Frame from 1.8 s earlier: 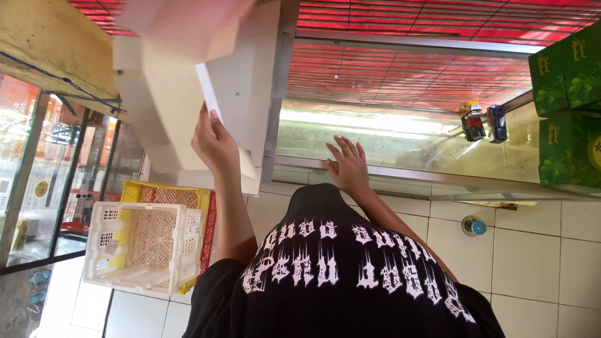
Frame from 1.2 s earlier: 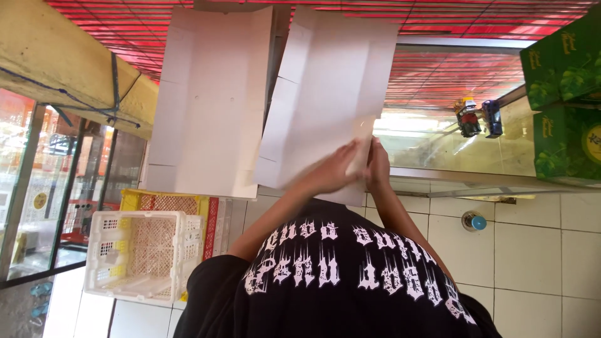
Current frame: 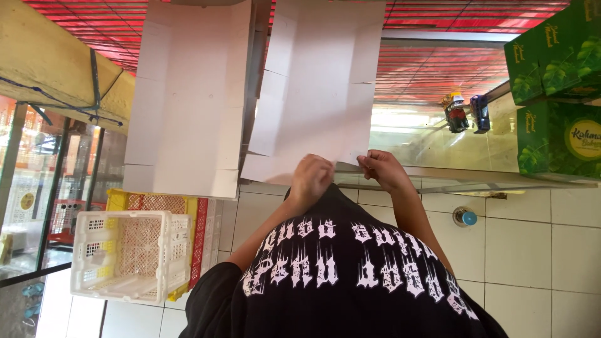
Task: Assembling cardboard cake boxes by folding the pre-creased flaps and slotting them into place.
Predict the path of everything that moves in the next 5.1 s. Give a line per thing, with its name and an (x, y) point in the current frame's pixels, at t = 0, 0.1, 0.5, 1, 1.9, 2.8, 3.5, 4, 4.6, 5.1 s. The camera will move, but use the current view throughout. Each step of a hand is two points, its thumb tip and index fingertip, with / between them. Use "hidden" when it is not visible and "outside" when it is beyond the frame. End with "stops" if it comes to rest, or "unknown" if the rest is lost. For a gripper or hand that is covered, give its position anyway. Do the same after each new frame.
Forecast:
green and white cardboard cake box: (316, 89) (318, 88) (320, 85) (322, 90) (322, 89) (325, 89) (329, 86) stops
left hand: (333, 168)/(328, 172) (327, 156)/(320, 158) (343, 151)/(335, 166) (355, 191)/(357, 166) (329, 159)/(326, 160) (357, 149)/(350, 152) (358, 146)/(351, 154) (357, 148)/(352, 156) (361, 150)/(351, 157) (365, 151)/(353, 156)
right hand: (361, 157)/(367, 165) (362, 155)/(369, 163) (364, 152)/(363, 153) (366, 151)/(365, 156) (368, 150)/(370, 156) (366, 149)/(369, 157) (369, 148)/(373, 153) (366, 148)/(369, 156) stops

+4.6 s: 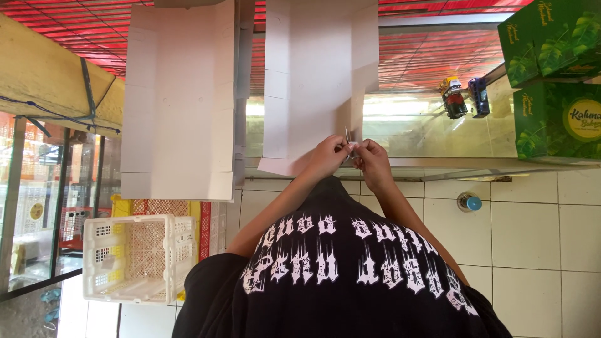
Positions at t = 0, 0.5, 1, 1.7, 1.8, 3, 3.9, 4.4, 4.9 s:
green and white cardboard cake box: (318, 84) (318, 86) (315, 87) (317, 86) (318, 86) (317, 88) (323, 85) (324, 86) (326, 94)
left hand: (353, 146)/(343, 153) (356, 147)/(345, 153) (348, 147)/(343, 146) (355, 147)/(352, 144) (354, 147)/(352, 144) (351, 149)/(353, 151) (356, 147)/(352, 153) (353, 174)/(349, 158) (350, 150)/(346, 148)

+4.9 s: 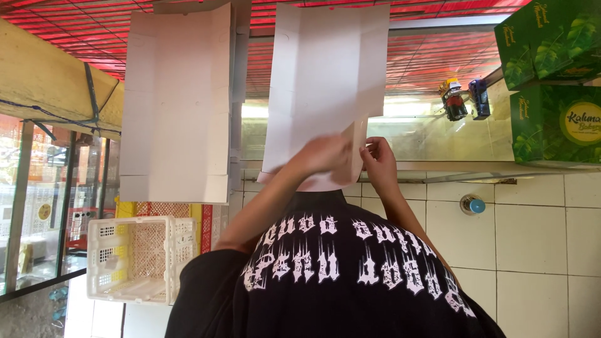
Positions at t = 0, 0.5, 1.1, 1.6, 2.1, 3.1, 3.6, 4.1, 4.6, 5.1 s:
left hand: (349, 152)/(345, 149) (392, 111)/(395, 98) (350, 94)/(350, 84) (348, 93)/(351, 85) (356, 105)/(363, 89) (363, 130)/(367, 111) (367, 133)/(369, 112) (358, 121)/(361, 108) (360, 106)/(364, 107) (360, 107)/(363, 111)
right hand: (361, 148)/(364, 143) (361, 153)/(364, 133) (362, 144)/(364, 134) (368, 125)/(368, 124) (374, 118)/(372, 122) (373, 115)/(371, 111) (372, 117)/(370, 112) (375, 112)/(373, 112) stops

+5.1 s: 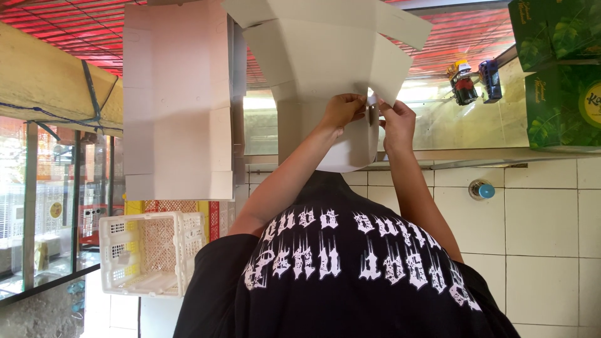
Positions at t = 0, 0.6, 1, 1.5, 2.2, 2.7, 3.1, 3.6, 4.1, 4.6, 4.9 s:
green and white cardboard cake box: (325, 88) (328, 88) (332, 87) (331, 82) (319, 89) (311, 88) (318, 89) (321, 101) (317, 101) (312, 104) (311, 104)
left hand: (363, 95)/(366, 100) (365, 99)/(365, 101) (367, 108)/(372, 104) (361, 110)/(363, 102) (388, 99)/(381, 52) (350, 96)/(350, 82) (331, 94)/(339, 74) (352, 106)/(355, 97) (353, 111)/(351, 101) (351, 113)/(351, 105) (347, 109)/(350, 105)
right hand: (381, 99)/(379, 101) (376, 101)/(375, 99) (387, 92)/(387, 94) (411, 70)/(414, 65) (386, 97)/(390, 82) (387, 99)/(389, 93) (390, 94)/(394, 96) (380, 99)/(381, 102) (378, 97)/(386, 110) (371, 99)/(375, 108) (371, 100)/(377, 109)

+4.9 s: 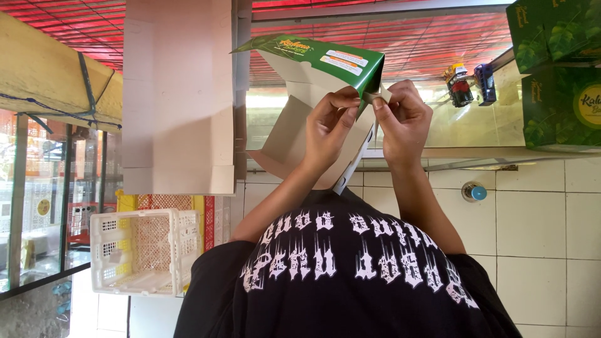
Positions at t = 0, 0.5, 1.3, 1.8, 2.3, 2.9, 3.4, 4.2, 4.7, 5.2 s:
green and white cardboard cake box: (317, 103) (319, 104) (320, 108) (320, 111) (319, 111) (313, 113) (302, 113) (301, 112) (305, 109) (311, 98)
left hand: (353, 109)/(356, 105) (356, 110)/(357, 105) (359, 103)/(360, 95) (358, 102)/(359, 94) (357, 102)/(359, 93) (359, 104)/(357, 94) (352, 104)/(349, 95) (349, 102)/(351, 86) (352, 103)/(354, 88) (354, 110)/(348, 95)
right hand: (377, 101)/(383, 109) (377, 102)/(385, 109) (377, 102)/(387, 103) (375, 102)/(381, 99) (370, 103)/(380, 104) (367, 105)/(373, 103) (357, 107)/(358, 100) (351, 109)/(360, 98) (353, 116)/(356, 77) (364, 105)/(365, 89)

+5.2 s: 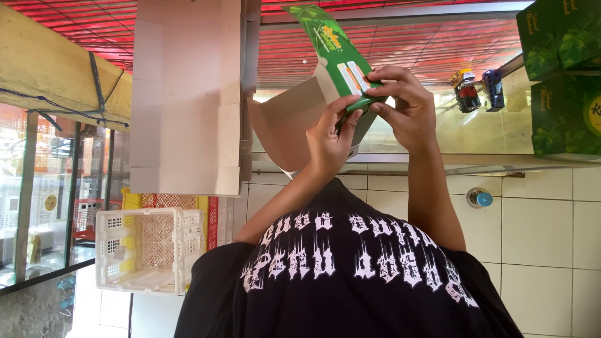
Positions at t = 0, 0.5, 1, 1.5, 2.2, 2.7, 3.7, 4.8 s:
green and white cardboard cake box: (316, 100) (312, 98) (328, 100) (342, 106) (344, 103) (334, 103) (361, 100) (374, 105)
left hand: (358, 112)/(353, 97) (358, 114)/(357, 108) (331, 102)/(297, 76) (291, 83)/(287, 68) (289, 94)/(288, 85) (282, 92)/(283, 83) (324, 101)/(320, 94) (334, 101)/(333, 98)
right hand: (368, 107)/(369, 91) (360, 111)/(367, 85) (373, 114)/(404, 59) (450, 76)/(481, 37) (328, 102)/(330, 90) (341, 105)/(341, 91) (333, 104)/(340, 92) (337, 106)/(343, 86)

